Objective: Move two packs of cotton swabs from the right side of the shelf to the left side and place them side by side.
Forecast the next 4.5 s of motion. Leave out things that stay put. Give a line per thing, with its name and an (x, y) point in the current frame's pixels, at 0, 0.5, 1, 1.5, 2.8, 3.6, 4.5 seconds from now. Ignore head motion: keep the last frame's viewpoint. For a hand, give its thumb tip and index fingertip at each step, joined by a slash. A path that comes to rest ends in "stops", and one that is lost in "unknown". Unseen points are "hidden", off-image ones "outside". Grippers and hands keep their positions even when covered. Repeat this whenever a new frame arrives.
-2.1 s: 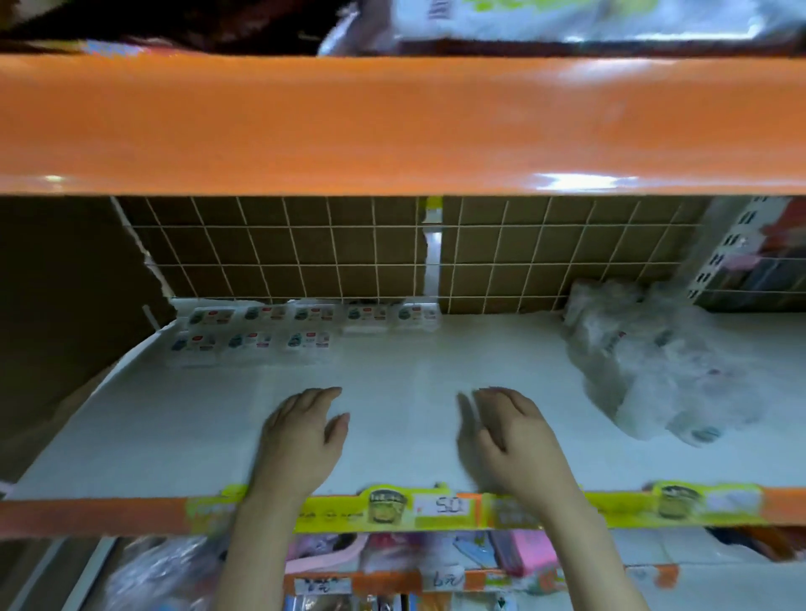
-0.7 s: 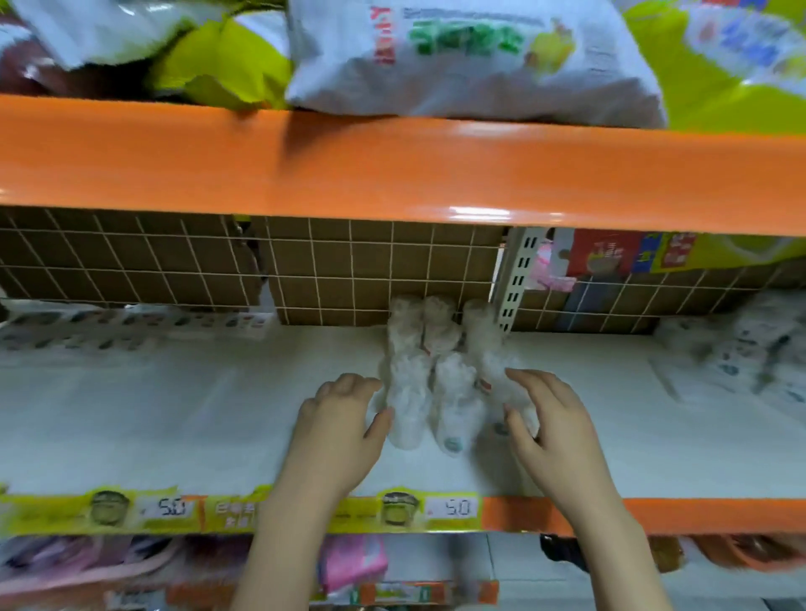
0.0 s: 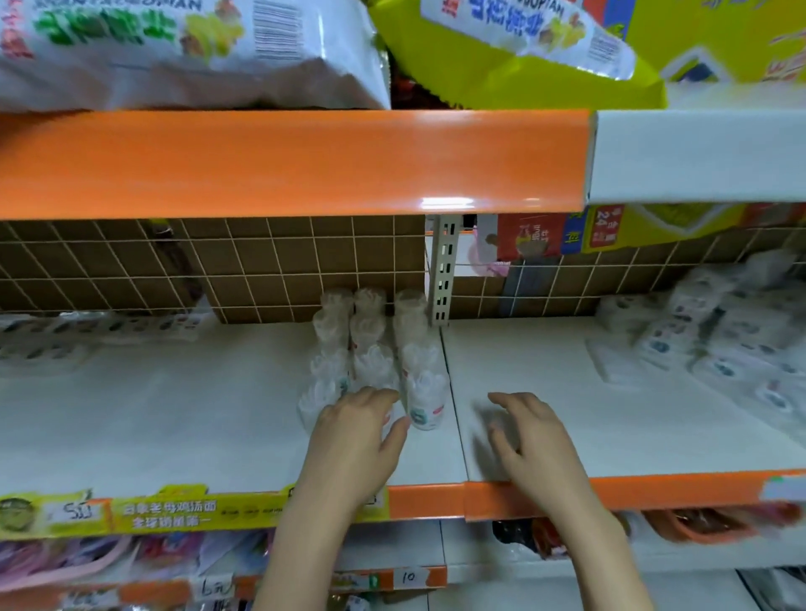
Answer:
left hand: (408, 406)/(404, 382) (450, 391)/(436, 368) (628, 429)/(602, 403) (615, 423)/(590, 408) outside outside outside
right hand: (492, 425)/(487, 394) (535, 418)/(519, 389) (716, 430)/(680, 403) (698, 416)/(676, 389) outside outside outside

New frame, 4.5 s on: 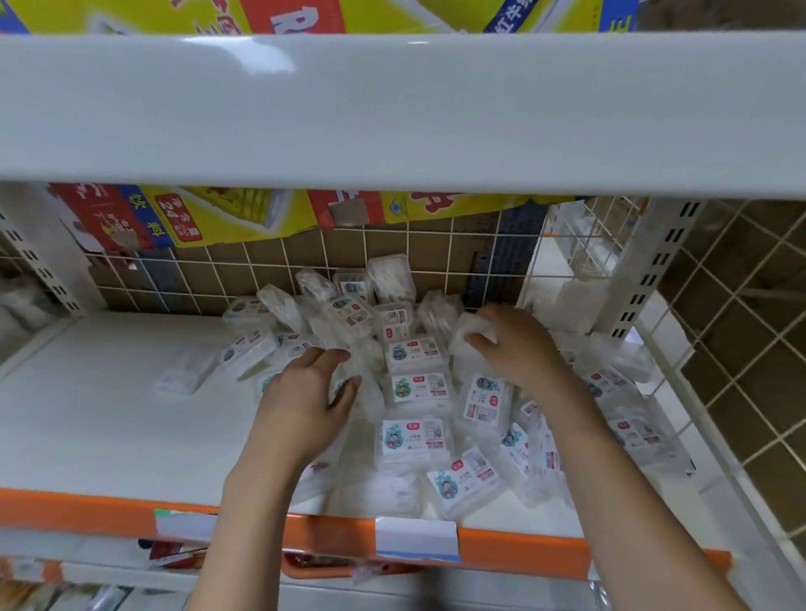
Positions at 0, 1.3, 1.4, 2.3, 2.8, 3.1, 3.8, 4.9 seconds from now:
clear plastic cotton swab box: (471, 335) (513, 376) (519, 379) (353, 378) (190, 385) (215, 375) (98, 351) outside
clear plastic cotton swab box: (349, 314) (360, 311) (363, 311) (250, 380) (132, 378) (125, 374) outside outside
left hand: (355, 375)/(347, 349) (384, 311)/(378, 295) (379, 308)/(377, 284) (250, 404)/(226, 382) (111, 392)/(112, 369) (120, 382)/(121, 346) outside outside
right hand: (467, 328)/(476, 317) (525, 396)/(525, 369) (532, 401)/(530, 369) (380, 405)/(364, 378) (213, 405)/(202, 373) (224, 395)/(227, 369) (111, 370)/(121, 323) outside

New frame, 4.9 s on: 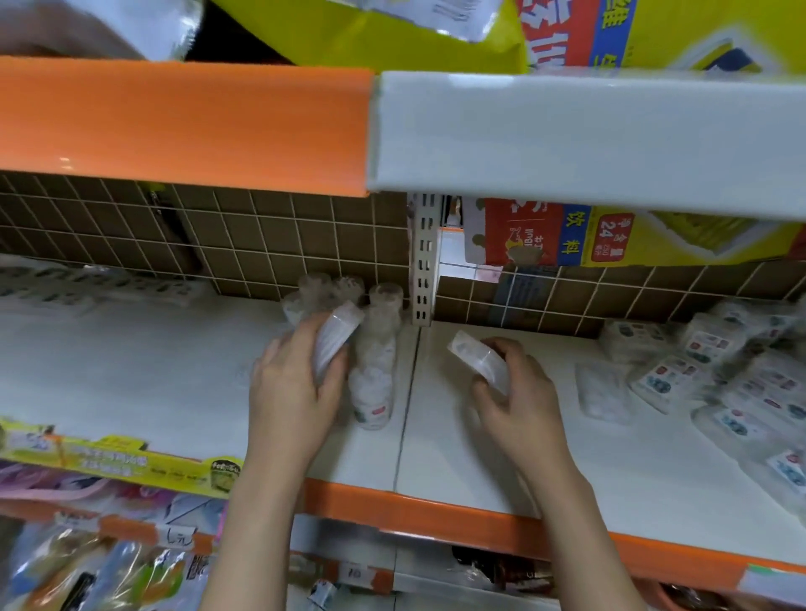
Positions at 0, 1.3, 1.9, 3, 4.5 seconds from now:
clear plastic cotton swab box: (480, 360) (237, 332) (99, 340) (136, 353) (153, 313)
clear plastic cotton swab box: (335, 335) (140, 342) (9, 318) (114, 313) (108, 310)
left hand: (340, 348)/(332, 311) (120, 355)/(139, 325) outside/(4, 300) (105, 331)/(121, 310) (55, 341)/(75, 349)
right hand: (476, 378)/(477, 344) (223, 352)/(226, 315) (77, 357)/(84, 323) (116, 371)/(123, 335) (120, 328)/(148, 310)

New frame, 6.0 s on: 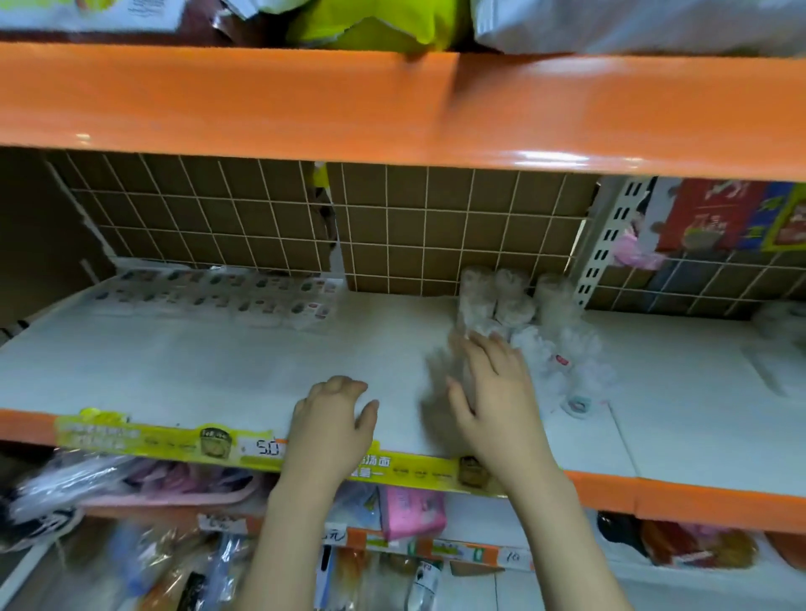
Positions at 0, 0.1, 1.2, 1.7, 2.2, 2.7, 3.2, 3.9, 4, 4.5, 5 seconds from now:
left hand: (372, 394)/(364, 380) (382, 389)/(373, 372) (689, 423)/(647, 405) (660, 441)/(632, 414) (719, 437)/(687, 415) outside outside outside outside outside outside
right hand: (455, 381)/(460, 349) (478, 384)/(484, 352) (747, 460)/(756, 411) (748, 460)/(736, 423) outside outside outside outside outside outside outside

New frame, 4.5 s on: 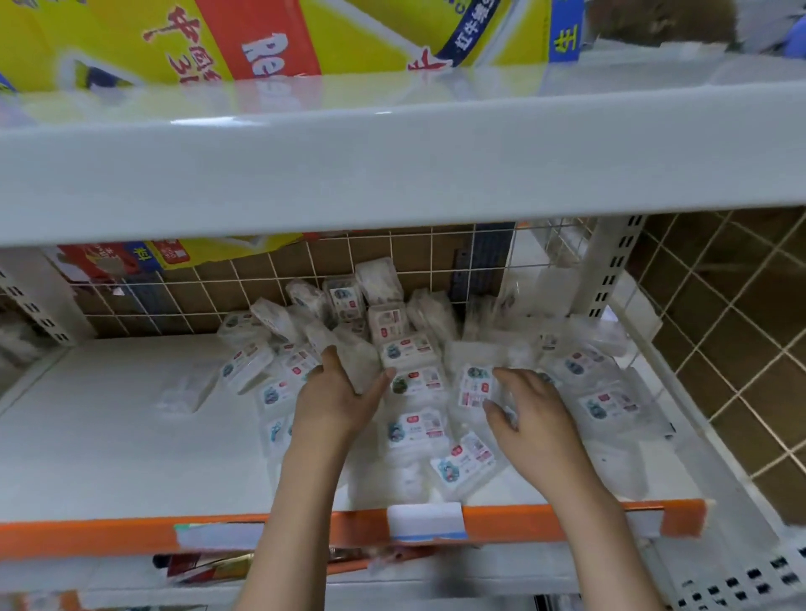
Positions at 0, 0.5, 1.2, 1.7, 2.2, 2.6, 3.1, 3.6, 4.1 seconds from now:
clear plastic cotton swab box: (359, 372) (365, 358) (349, 352) (344, 388) (258, 407) (86, 413) outside outside outside
clear plastic cotton swab box: (476, 389) (476, 389) (474, 388) (468, 374) (368, 395) (204, 415) (150, 427) (125, 428) outside
left hand: (389, 368)/(328, 340) (373, 376)/(346, 331) (347, 376)/(339, 308) (395, 395)/(322, 336) (303, 428)/(227, 359) (127, 438)/(50, 369) (22, 442)/(10, 388) outside outside
right hand: (489, 407)/(494, 373) (496, 397)/(502, 363) (453, 425)/(468, 343) (440, 392)/(468, 321) (328, 416)/(353, 354) (186, 447)/(187, 375) (141, 453)/(121, 382) (105, 445)/(117, 392) outside

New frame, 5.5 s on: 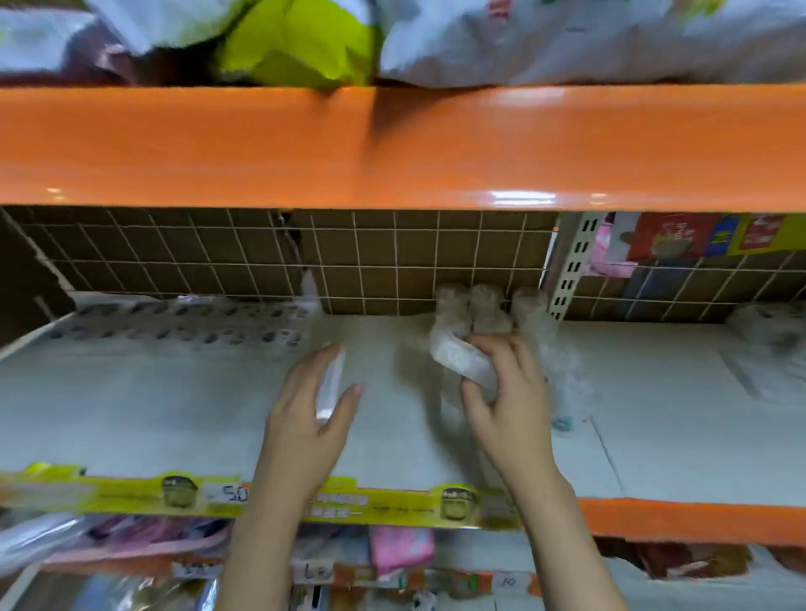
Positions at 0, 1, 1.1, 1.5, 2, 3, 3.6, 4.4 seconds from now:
clear plastic cotton swab box: (330, 384) (225, 375) (183, 372) (111, 379) (140, 385) (44, 363) (35, 368) (35, 368)
clear plastic cotton swab box: (463, 360) (328, 363) (285, 364) (191, 380) (227, 386) (99, 386) (97, 357) (79, 361)
left hand: (354, 384)/(339, 341) (220, 389)/(232, 361) (179, 386)/(189, 356) (98, 391)/(120, 365) (121, 403)/(149, 374) (37, 386)/(53, 353) outside (3, 396)/outside
right hand: (472, 379)/(464, 338) (332, 379)/(333, 350) (288, 378)/(293, 351) (189, 397)/(199, 365) (230, 403)/(232, 373) (97, 404)/(107, 373) (104, 391)/(100, 356) (77, 391)/(103, 353)

